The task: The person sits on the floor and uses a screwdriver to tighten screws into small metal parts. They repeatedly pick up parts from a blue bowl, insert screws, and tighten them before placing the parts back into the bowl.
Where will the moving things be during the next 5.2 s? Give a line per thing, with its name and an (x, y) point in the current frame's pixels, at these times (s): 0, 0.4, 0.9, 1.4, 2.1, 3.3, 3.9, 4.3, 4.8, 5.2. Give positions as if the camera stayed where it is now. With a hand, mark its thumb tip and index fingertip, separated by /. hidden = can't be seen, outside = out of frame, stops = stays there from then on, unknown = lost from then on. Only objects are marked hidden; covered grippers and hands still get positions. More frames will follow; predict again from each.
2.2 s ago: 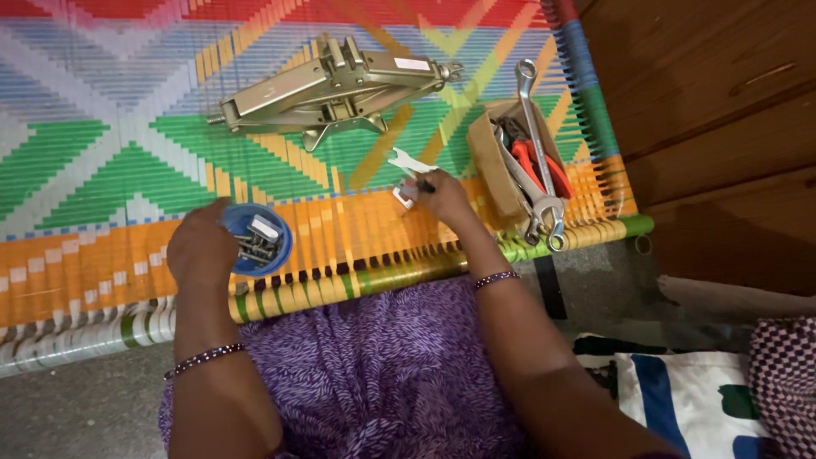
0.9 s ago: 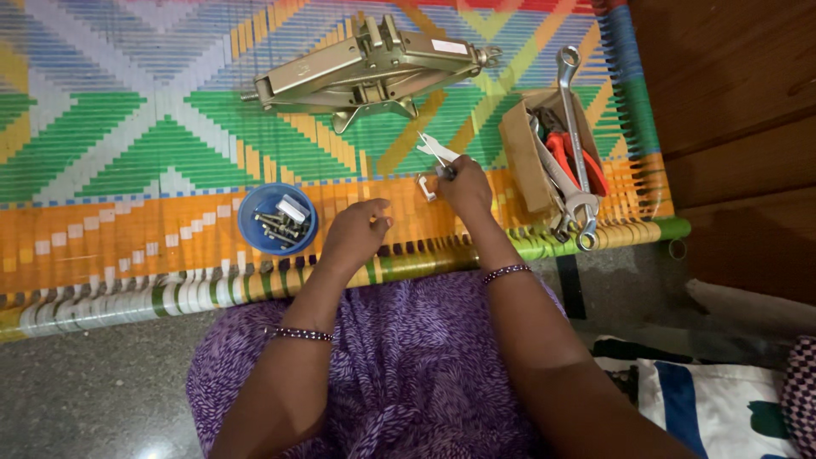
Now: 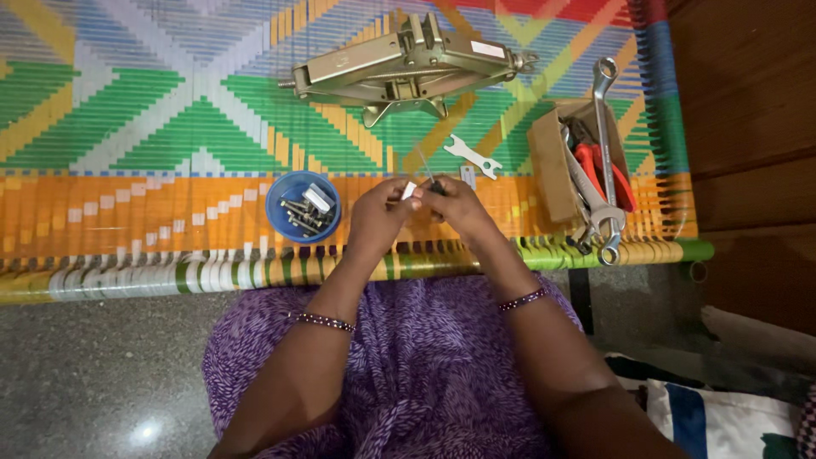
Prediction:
black-handled screwdriver: (433, 184) (453, 176) (487, 166) (469, 166) (439, 173) (421, 181) (444, 172) (429, 181) (424, 187) (420, 189)
small white catch housing: (409, 191) (408, 189) (404, 192) (394, 184) (393, 184) hidden hidden hidden hidden hidden
small grey cover plate: (468, 176) (468, 176) (468, 176) (460, 173) (416, 174) (401, 179) (398, 184) (398, 184) (393, 187) (393, 189)
left hand: (417, 204)/(409, 182) (411, 199)/(409, 180) (407, 190)/(414, 187) (399, 186)/(405, 171) (389, 179)/(393, 166) (392, 183)/(397, 166) (393, 181)/(393, 162) (396, 182)/(394, 160) (396, 186)/(397, 176) (397, 190)/(397, 180)
right hand: (418, 193)/(422, 196) (437, 185)/(442, 186) (477, 173)/(486, 166) (460, 178)/(471, 171) (421, 185)/(430, 177) (406, 194)/(409, 177) (430, 179)/(426, 176) (411, 195)/(408, 187) (404, 204)/(403, 188) (402, 199)/(402, 191)

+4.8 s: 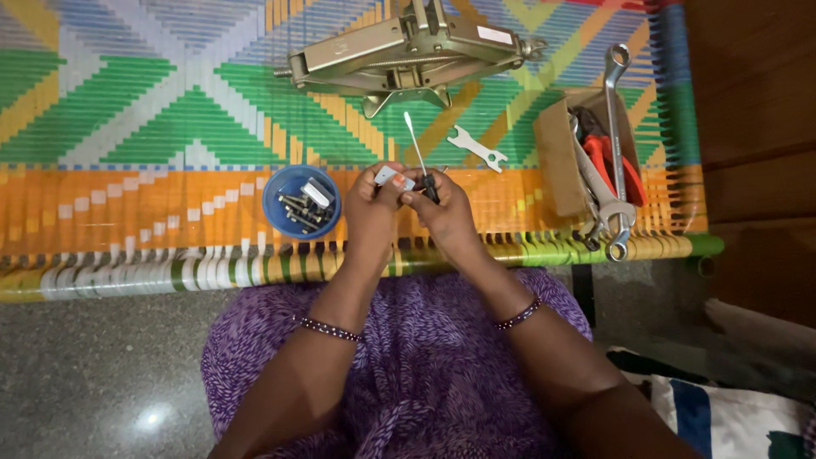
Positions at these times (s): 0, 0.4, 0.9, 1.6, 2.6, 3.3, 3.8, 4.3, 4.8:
black-handled screwdriver: (426, 179) (421, 181) (426, 176) (463, 157) (457, 150) (442, 160) (435, 168) stops
small grey cover plate: (394, 180) (393, 182) (389, 176) (377, 177) (394, 168) (402, 181) (418, 179) (408, 184) (406, 183)
small white and grey catch: (318, 193) (318, 193) (318, 193) (318, 193) (318, 193) (318, 193) (318, 193) (326, 189) (336, 186)
left hand: (397, 178)/(397, 167) (398, 182)/(398, 172) (401, 179)/(401, 163) (379, 172)/(379, 161) (392, 167)/(396, 164) (396, 167)/(389, 158) (411, 175)/(399, 158) (307, 159)/(310, 160) (314, 184)/(309, 190)
right hand: (406, 196)/(405, 180) (403, 191)/(404, 183) (414, 181)/(406, 181) (452, 167)/(457, 167) (438, 160)/(436, 157) (425, 171)/(427, 166) (429, 186)/(414, 167) (420, 188)/(413, 181) (419, 190)/(415, 179)

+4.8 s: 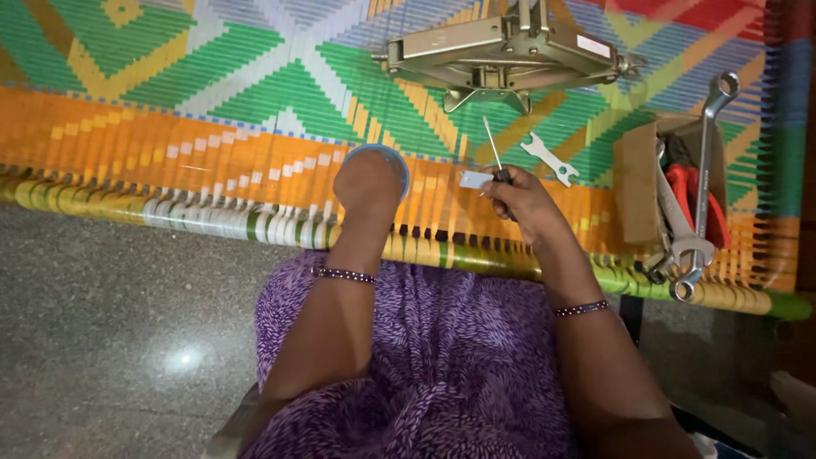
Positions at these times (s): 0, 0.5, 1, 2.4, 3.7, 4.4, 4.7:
black-handled screwdriver: (501, 171) (506, 168) (495, 173) (497, 178) (533, 162) (520, 164) (520, 165)
small white and grey catch: (411, 170) (423, 168) (443, 179) hidden (393, 172) stops
left hand: (386, 164)/(379, 170) (405, 170)/(418, 142) (429, 178)/(444, 163) (399, 175)/(379, 171) (472, 173)/(479, 149) (473, 172)/(483, 153) (475, 173)/(484, 154)
right hand: (487, 189)/(485, 178) (492, 183)/(490, 174) (481, 183)/(482, 183) (479, 186)/(482, 187) (504, 167)/(507, 163) (496, 170)/(498, 167) (497, 169)/(499, 168)

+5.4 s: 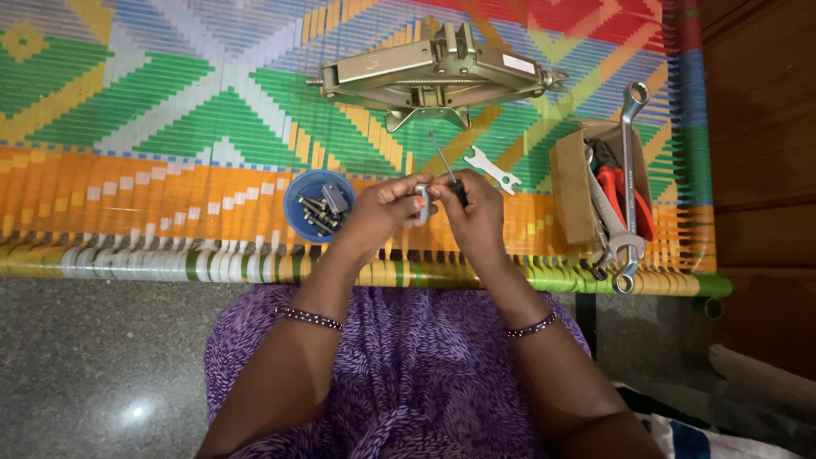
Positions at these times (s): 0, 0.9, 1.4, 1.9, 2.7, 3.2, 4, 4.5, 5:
black-handled screwdriver: (455, 185) (449, 194) (456, 185) (482, 169) (565, 253) (533, 304) (533, 313) (533, 301) (526, 291)
small grey cover plate: (423, 204) (429, 210) (433, 209) (424, 199) (423, 232) (432, 276) (418, 264) (416, 256) (417, 253)
small screw: (428, 189) hidden hidden (421, 187) hidden hidden (431, 252) (430, 241) (431, 239)
left hand: (423, 199)/(428, 178) (426, 203)/(437, 191) (424, 200)/(437, 186) (412, 193)/(429, 174) (410, 226)/(428, 210) (421, 272)/(430, 242) (409, 262)/(419, 232) (409, 255)/(417, 220) (410, 254)/(417, 219)
right hand: (434, 187)/(441, 185) (429, 186)/(454, 197) (435, 186)/(452, 196) (467, 183)/(473, 155) (580, 263)/(572, 242) (552, 320)/(535, 297) (567, 333)/(540, 311) (567, 321)/(541, 297) (565, 311)/(533, 290)

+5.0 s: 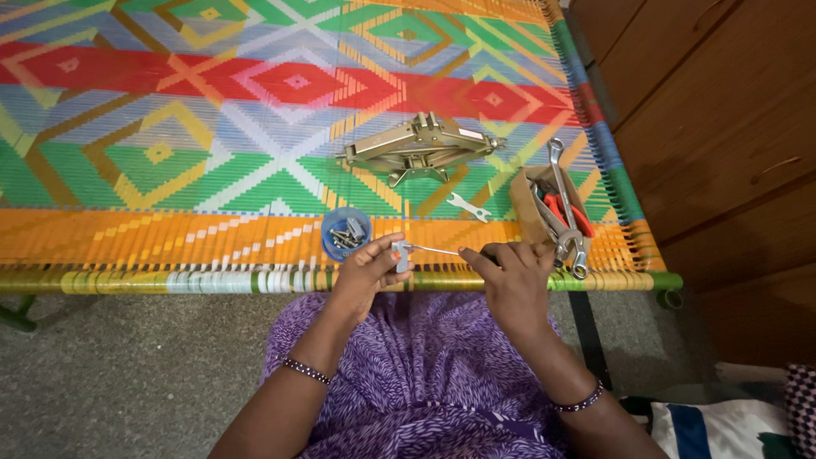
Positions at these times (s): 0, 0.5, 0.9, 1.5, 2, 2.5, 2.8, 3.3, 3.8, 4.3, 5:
black-handled screwdriver: (462, 254) (461, 261) (459, 268) (458, 277) (454, 278) (456, 279) (454, 276) (456, 277) (451, 273) (456, 270) (456, 268)
right hand: (487, 264)/(465, 251) (483, 272)/(462, 252) (461, 282)/(458, 262) (451, 290)/(462, 269) (450, 285)/(461, 277) (452, 290)/(463, 270) (452, 286)/(459, 273) (454, 293)/(461, 272) (456, 280)/(458, 268) stops

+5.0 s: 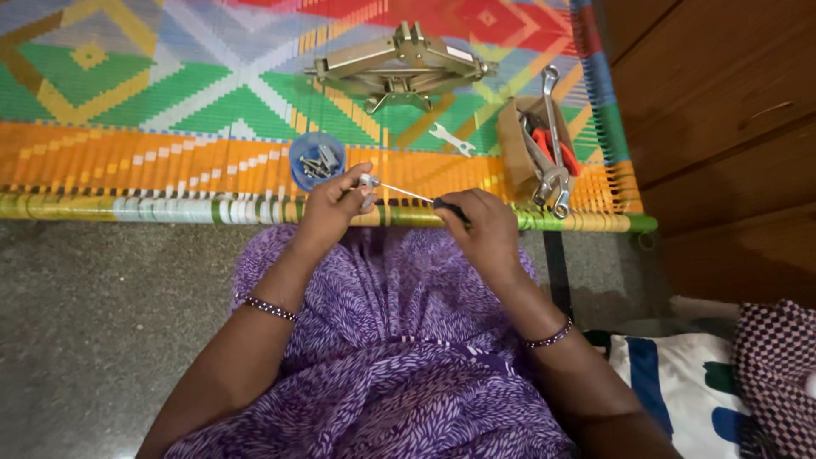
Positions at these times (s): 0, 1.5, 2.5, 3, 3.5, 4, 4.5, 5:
right hand: (438, 213)/(445, 202) (450, 206)/(459, 196) (445, 208)/(459, 197) (446, 208)/(460, 197) (442, 212)/(457, 192) (445, 208)/(462, 195) (450, 211)/(453, 196) (449, 210)/(467, 205)

